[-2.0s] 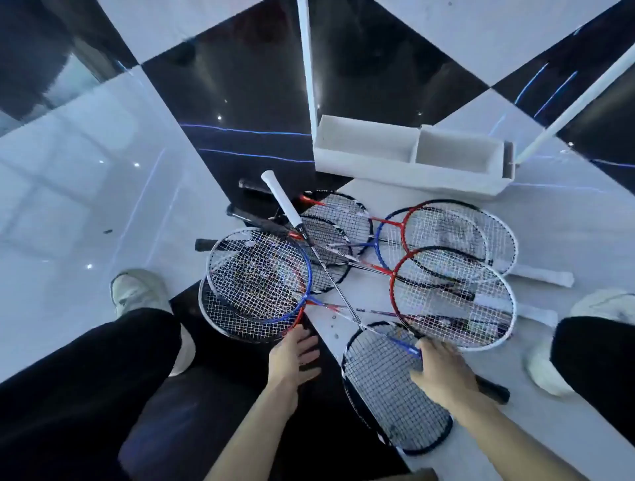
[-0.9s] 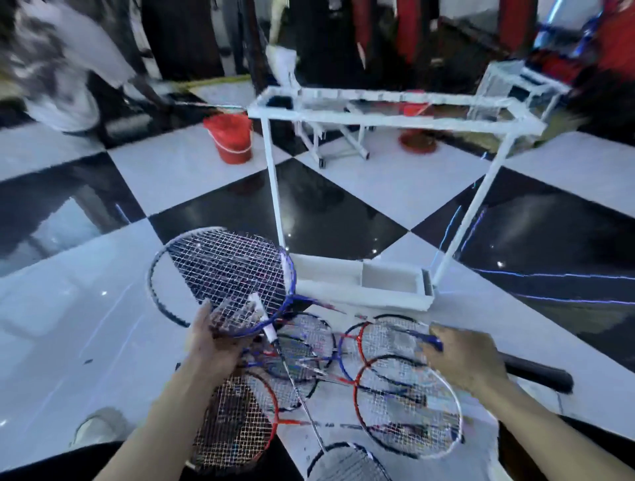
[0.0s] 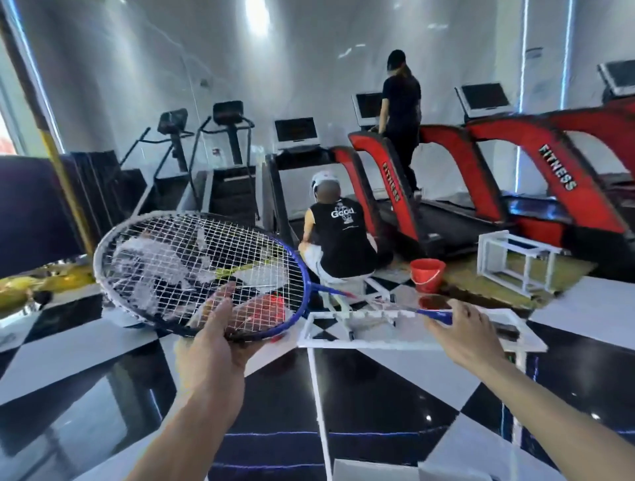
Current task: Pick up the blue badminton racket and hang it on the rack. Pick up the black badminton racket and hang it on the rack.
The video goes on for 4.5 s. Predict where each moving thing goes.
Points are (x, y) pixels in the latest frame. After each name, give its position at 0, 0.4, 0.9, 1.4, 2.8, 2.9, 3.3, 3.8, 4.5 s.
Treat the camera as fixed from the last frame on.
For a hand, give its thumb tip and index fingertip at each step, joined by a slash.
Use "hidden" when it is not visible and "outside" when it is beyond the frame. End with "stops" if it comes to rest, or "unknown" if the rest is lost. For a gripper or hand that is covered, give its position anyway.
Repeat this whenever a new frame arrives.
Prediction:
blue and white badminton racket: (308, 286) (331, 282) (339, 320) (341, 327) (337, 334) stops
left hand: (232, 298)/(242, 286) (280, 271)/(283, 262) (319, 305)/(323, 307) (328, 327)/(333, 335) outside outside outside outside outside
right hand: (426, 317)/(448, 304) (420, 350)/(439, 322) (424, 360)/(434, 336) (425, 368)/(429, 328) outside outside outside outside outside

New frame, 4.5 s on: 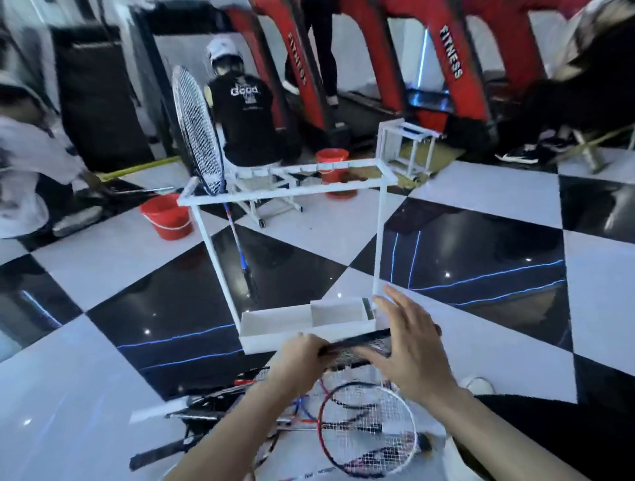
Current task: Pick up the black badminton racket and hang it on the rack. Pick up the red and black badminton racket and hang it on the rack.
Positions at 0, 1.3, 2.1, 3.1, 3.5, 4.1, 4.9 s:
black badminton racket with white grip: (322, 350) (155, 101) (227, 134) (237, 193) stops
left hand: (335, 350)/(327, 359) (13, 62)/(32, 88) (199, 120)/(209, 116) (227, 183)/(230, 177) (232, 201)/(234, 189) (210, 364)/(207, 333) (276, 461)/(270, 439)
right hand: (355, 346)/(374, 302) (236, 133)/(266, 128) (307, 195)/(328, 178) (308, 209)/(322, 178) (330, 206)/(340, 184) (352, 330)/(369, 340) (392, 446)/(404, 465)

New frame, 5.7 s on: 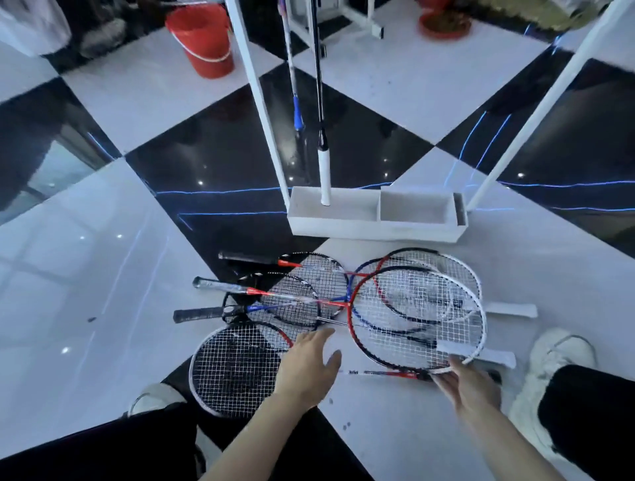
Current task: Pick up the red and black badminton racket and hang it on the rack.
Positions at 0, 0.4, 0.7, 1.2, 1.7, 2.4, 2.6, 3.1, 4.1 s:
red, black and white badminton racket: (350, 304) (342, 265) (332, 243) (349, 258) (229, 70) outside outside outside (340, 16)
left hand: (339, 346)/(332, 323) (342, 293)/(326, 250) (303, 208)/(182, 80) (282, 175)/(280, 233) outside unknown
right hand: (446, 357)/(446, 357) (506, 288)/(502, 296) outside unknown

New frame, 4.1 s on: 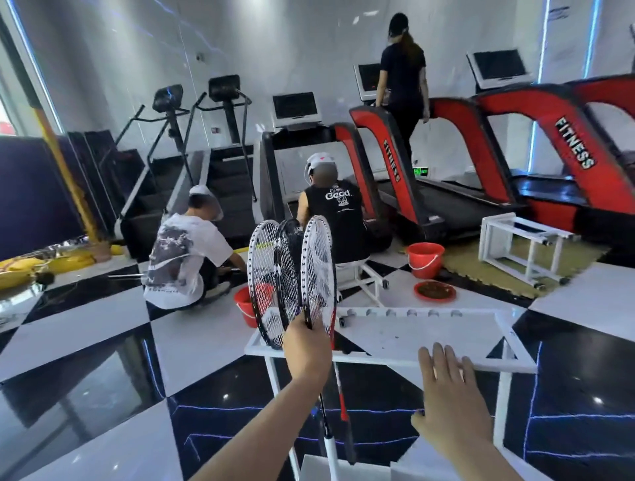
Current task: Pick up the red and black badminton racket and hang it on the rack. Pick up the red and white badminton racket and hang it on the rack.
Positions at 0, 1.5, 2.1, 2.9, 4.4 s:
red, black and white badminton racket: (331, 345) (325, 334) stops
red and white badminton racket: outside outside outside outside (192, 467)
left hand: (318, 317)/(323, 331) outside outside outside outside
right hand: (411, 403)/(423, 341) outside outside outside (435, 465)/(492, 447)

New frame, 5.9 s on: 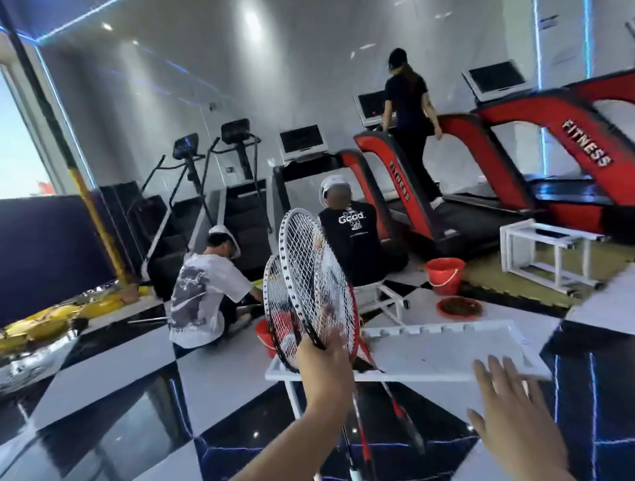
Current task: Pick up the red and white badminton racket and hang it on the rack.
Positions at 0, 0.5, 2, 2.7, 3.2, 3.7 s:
red and white badminton racket: (360, 342) (355, 369) (363, 367) stops
left hand: (334, 323)/(344, 325) (349, 338)/(348, 337) outside outside outside outside
right hand: (456, 390)/(484, 380) (481, 443)/(480, 379) outside outside outside outside

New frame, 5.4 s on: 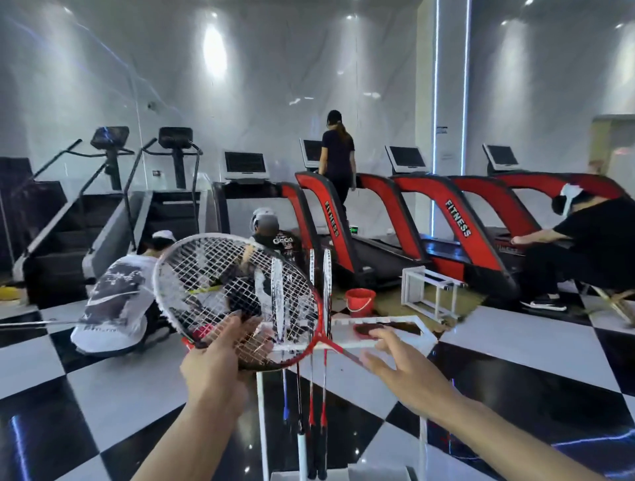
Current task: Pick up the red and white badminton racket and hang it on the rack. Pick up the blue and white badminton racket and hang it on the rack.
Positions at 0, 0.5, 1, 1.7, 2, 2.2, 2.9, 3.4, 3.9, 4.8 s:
red and white badminton racket: (319, 337) (303, 260) (336, 277) (343, 332) (342, 340) (345, 338) (343, 344) stops
right hand: (361, 350)/(364, 328) (342, 264)/(346, 274) (365, 320)/(372, 325) (375, 350)/(387, 354) (377, 355)/(384, 358) (389, 338)/(382, 337) (389, 420)/(393, 402) outside outside outside

